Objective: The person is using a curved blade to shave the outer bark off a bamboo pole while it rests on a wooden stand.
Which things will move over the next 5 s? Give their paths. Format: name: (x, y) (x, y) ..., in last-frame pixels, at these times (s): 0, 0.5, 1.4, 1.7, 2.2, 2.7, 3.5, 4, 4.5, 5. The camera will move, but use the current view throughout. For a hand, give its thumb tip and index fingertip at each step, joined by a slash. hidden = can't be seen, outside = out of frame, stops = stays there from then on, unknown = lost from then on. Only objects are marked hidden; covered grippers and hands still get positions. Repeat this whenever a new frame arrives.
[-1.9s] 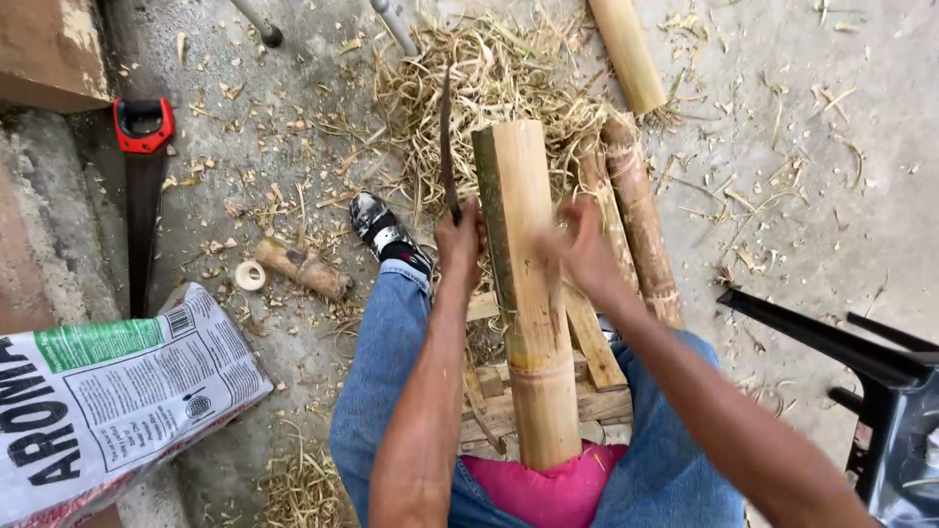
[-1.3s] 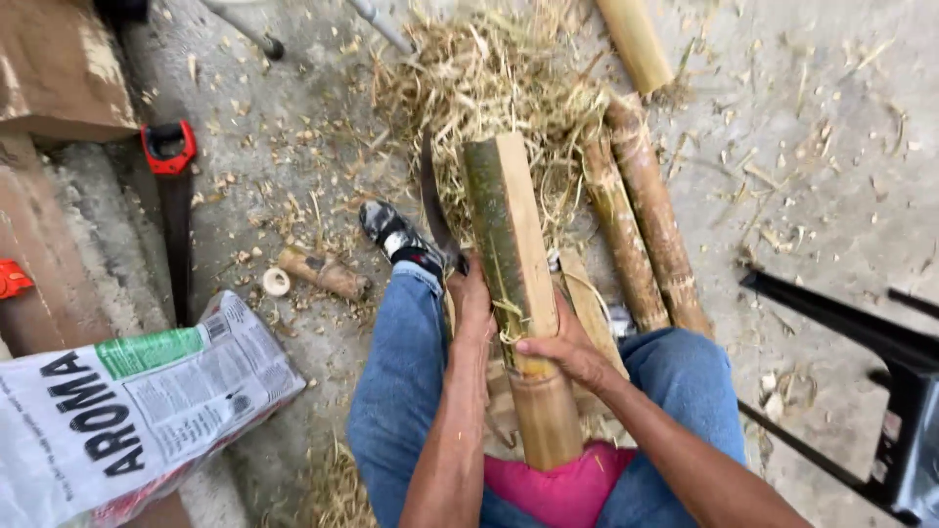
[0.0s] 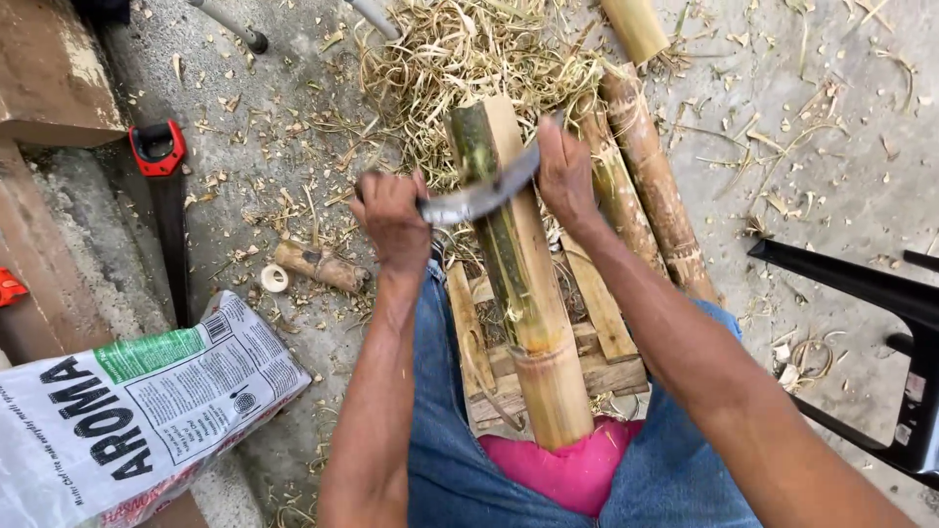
curved metal blade with dark handle: (487, 198) (515, 268) (479, 109) (527, 315) (515, 277) (490, 145) (470, 146) (528, 337) (495, 206) (497, 225)
left hand: (424, 172)/(416, 196) (458, 251)/(450, 270) (416, 89)/(411, 110) (467, 296)/(460, 312) (451, 244)/(443, 263) (431, 126)/(427, 147) (409, 117)/(404, 141) (469, 309)/(461, 325) (425, 175)/(420, 197) (439, 212)/(436, 225)
right hand: (549, 124)/(551, 165) (572, 199)/(570, 237) (542, 29)/(535, 72) (580, 261)/(577, 291) (577, 224)/(571, 254) (554, 76)/(547, 116) (539, 71)/(533, 107) (580, 278)/(581, 299) (556, 139)/(553, 169) (550, 144)/(547, 179)

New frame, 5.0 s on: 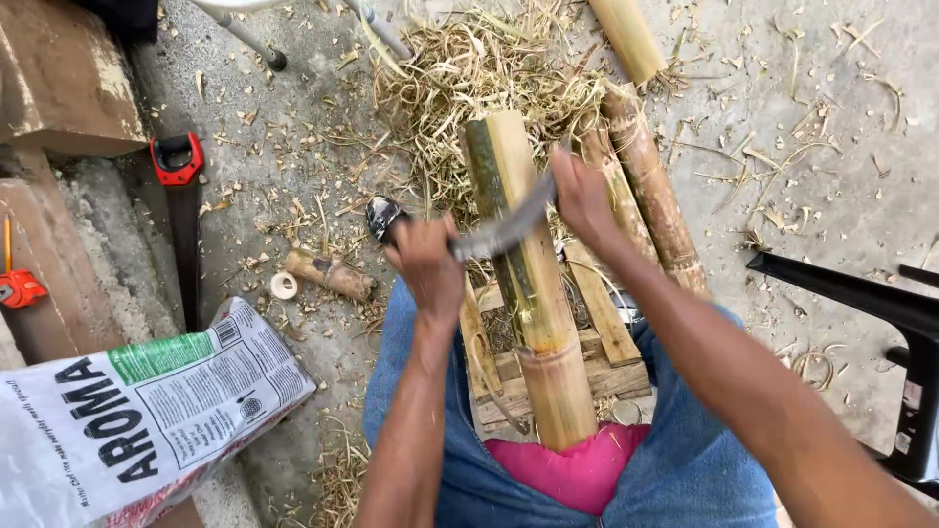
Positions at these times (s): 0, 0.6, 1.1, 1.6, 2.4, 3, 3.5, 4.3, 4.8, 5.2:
curved metal blade with dark handle: (508, 230) (529, 325) (504, 240) (501, 230) (477, 123) (529, 332) (477, 130) (505, 238) (509, 242) (523, 311)
left hand: (451, 215)/(448, 229) (466, 303)/(462, 322) (441, 224)/(436, 244) (444, 219)/(442, 243) (414, 128)/(415, 150) (473, 313)/(470, 328) (420, 140)/(421, 162) (442, 230)/(444, 252) (468, 250)/(456, 260) (464, 299)/(464, 316)
right hand: (562, 152)/(558, 186) (578, 268)/(588, 291) (557, 172)/(554, 201) (554, 152)/(555, 188) (525, 28)/(531, 68) (578, 274)/(580, 281) (521, 27)/(531, 70) (540, 159)/(549, 186) (547, 162)/(552, 190) (561, 247)/(567, 277)

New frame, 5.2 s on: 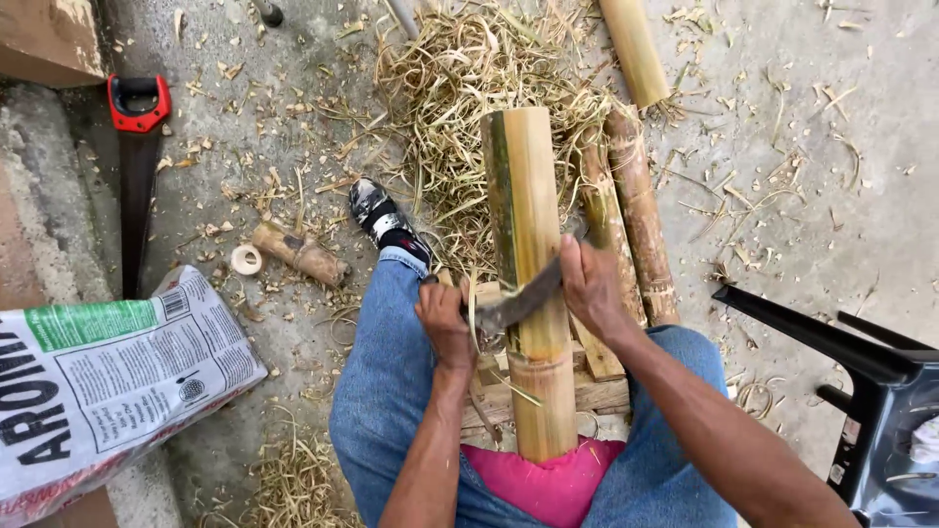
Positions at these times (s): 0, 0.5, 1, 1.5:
curved metal blade with dark handle: (525, 302) (501, 89) (538, 333) (516, 128)
left hand: (468, 284)/(465, 300) (442, 108)/(440, 122) (476, 308)/(473, 310) (449, 92)/(440, 112)
right hand: (570, 244)/(571, 275) (560, 15)/(563, 53) (601, 283)/(594, 311) (591, 67)/(579, 108)

